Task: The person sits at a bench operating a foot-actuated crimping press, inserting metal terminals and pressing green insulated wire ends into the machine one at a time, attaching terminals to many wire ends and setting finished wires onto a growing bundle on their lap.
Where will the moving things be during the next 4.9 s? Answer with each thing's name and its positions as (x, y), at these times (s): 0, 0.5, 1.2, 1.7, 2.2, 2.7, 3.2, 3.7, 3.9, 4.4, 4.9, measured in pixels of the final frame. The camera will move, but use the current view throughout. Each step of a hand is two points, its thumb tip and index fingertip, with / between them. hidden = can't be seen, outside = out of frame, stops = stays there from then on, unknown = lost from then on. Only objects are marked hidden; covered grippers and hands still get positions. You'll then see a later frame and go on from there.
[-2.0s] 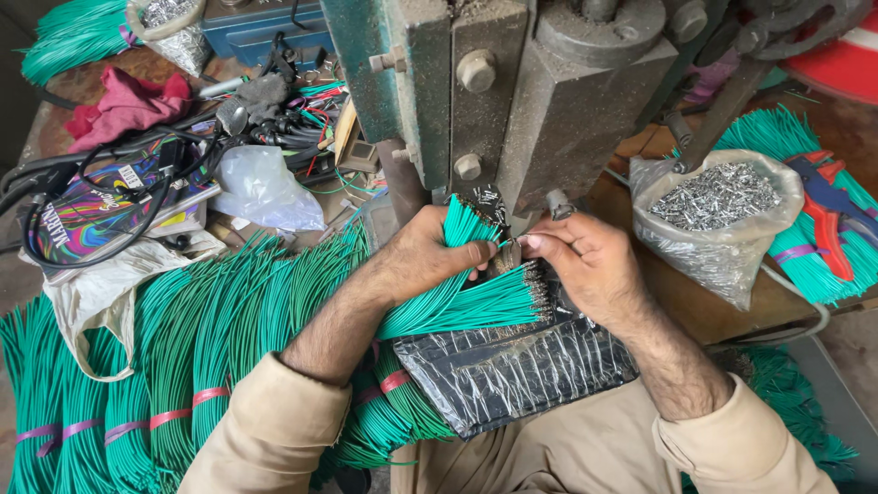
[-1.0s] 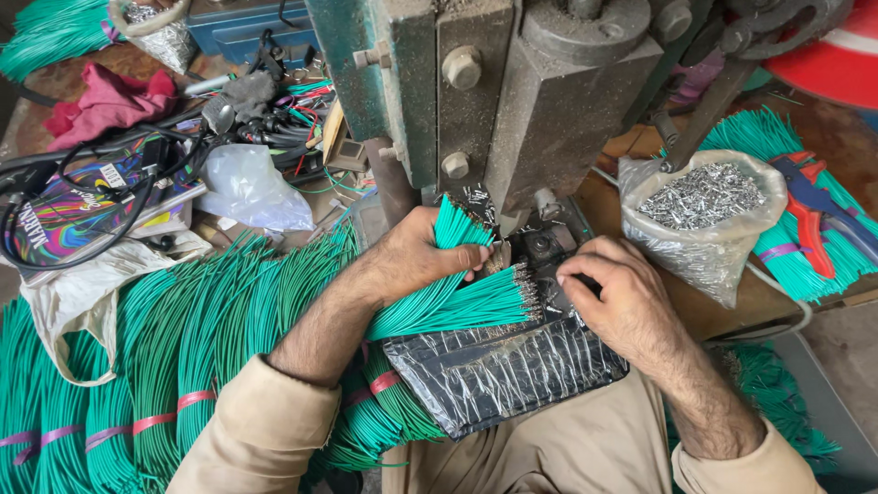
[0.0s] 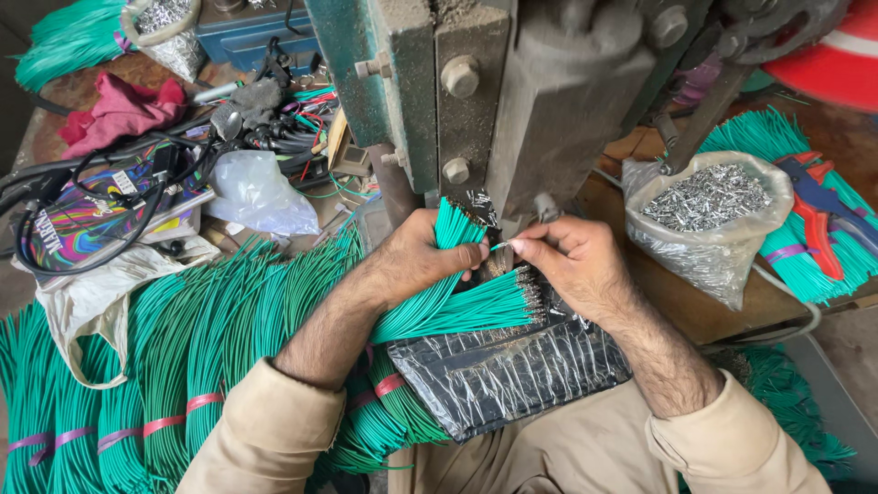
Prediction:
left hand: (484, 257)/(486, 254) (491, 263)/(485, 263) (484, 254)/(475, 268) (490, 262)/(485, 263) stops
right hand: (521, 249)/(516, 242) (576, 276)/(570, 271) (522, 247)/(519, 241) (550, 266)/(540, 253) (594, 273)/(597, 263) (523, 243)/(519, 236) (537, 261)/(528, 248) (571, 247)/(564, 242) (530, 247)/(521, 238) (522, 249)/(518, 244) (570, 289)/(579, 279)

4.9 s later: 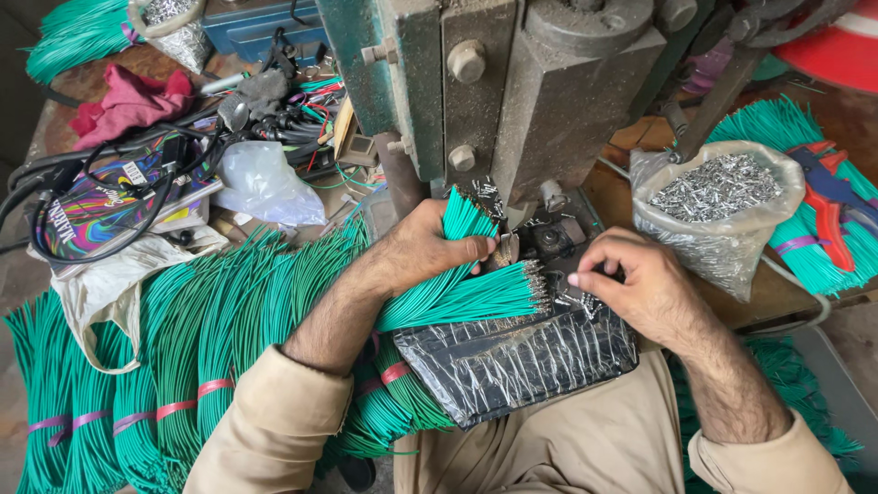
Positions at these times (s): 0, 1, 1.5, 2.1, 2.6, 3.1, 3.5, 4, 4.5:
right hand: (575, 281)/(584, 271) (521, 235)/(518, 230) (567, 289)/(561, 280) (533, 235)/(527, 229) (527, 244)/(520, 237) (590, 270)/(590, 266) (527, 232)/(521, 227) (535, 246)/(524, 237) (570, 248)/(567, 243)

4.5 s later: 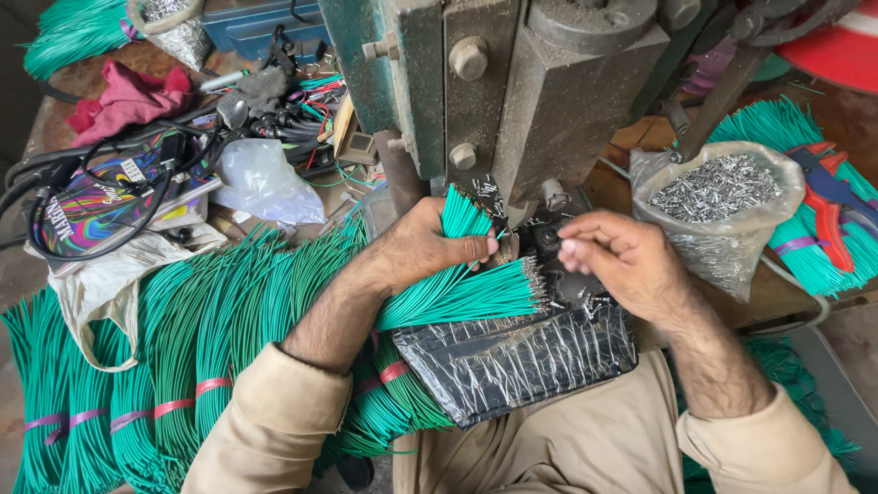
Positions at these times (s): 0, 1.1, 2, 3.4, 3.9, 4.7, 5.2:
right hand: (569, 249)/(567, 244) (586, 284)/(578, 275) (526, 234)/(523, 229) (578, 242)/(573, 237) (524, 237)/(521, 231) (570, 258)/(569, 251) (583, 274)/(578, 268)

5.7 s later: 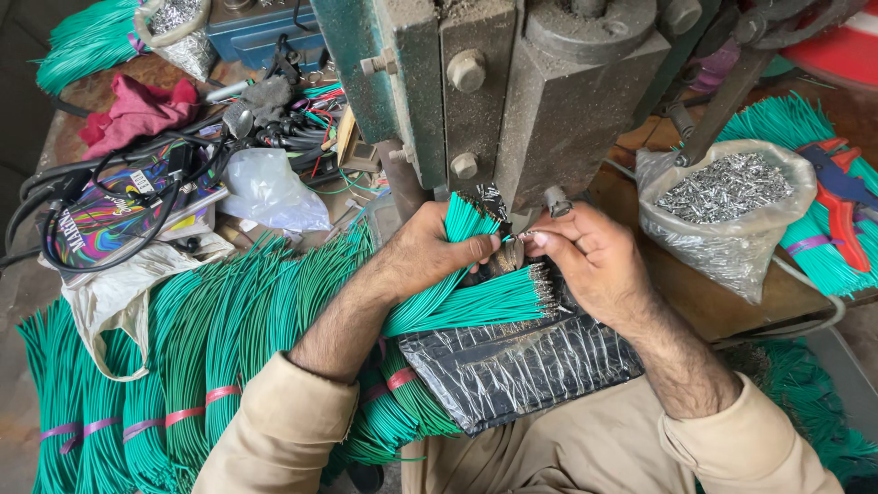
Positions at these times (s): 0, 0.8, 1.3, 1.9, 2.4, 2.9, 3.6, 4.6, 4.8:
right hand: (544, 240)/(537, 234) (570, 275)/(560, 264) (582, 263)/(582, 251) (531, 239)/(530, 236) (581, 272)/(570, 263) (595, 269)/(595, 262) (569, 239)/(558, 224) (543, 254)/(534, 244) (569, 305)/(564, 290)

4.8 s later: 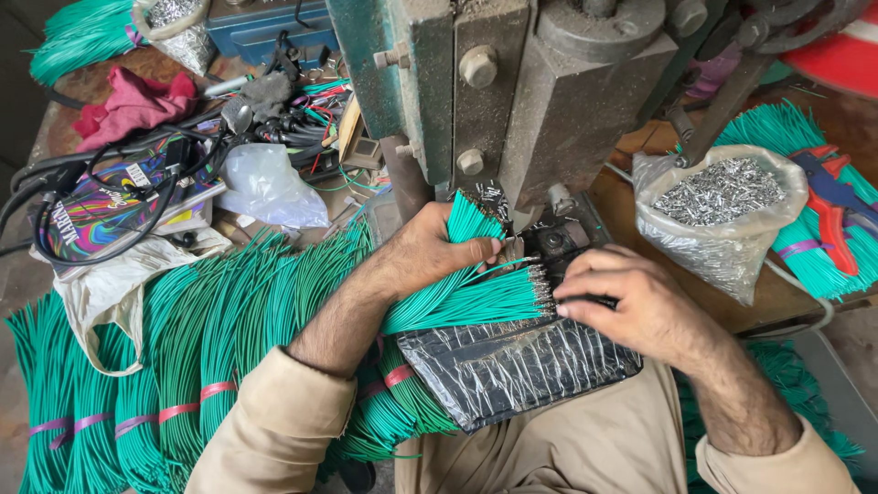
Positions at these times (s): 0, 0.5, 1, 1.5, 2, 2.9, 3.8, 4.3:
right hand: (565, 307)/(561, 292) (540, 237)/(532, 229) (523, 236)/(519, 231) (607, 306)/(604, 294) (534, 239)/(529, 227) (556, 248)/(546, 239) (639, 237)/(628, 231) (608, 262)/(604, 254)

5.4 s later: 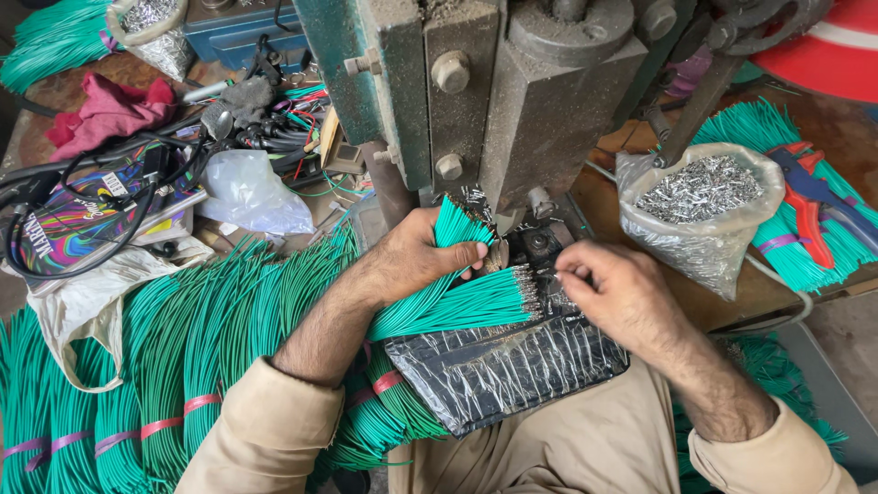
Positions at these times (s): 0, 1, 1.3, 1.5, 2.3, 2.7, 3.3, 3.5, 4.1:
right hand: (564, 278)/(566, 263) (518, 240)/(515, 234) (514, 238)/(512, 232) (513, 240)/(510, 234) (549, 239)/(541, 231) (511, 237)/(509, 231) (505, 232)/(502, 226) (510, 240)/(503, 231) (588, 265)/(592, 259)

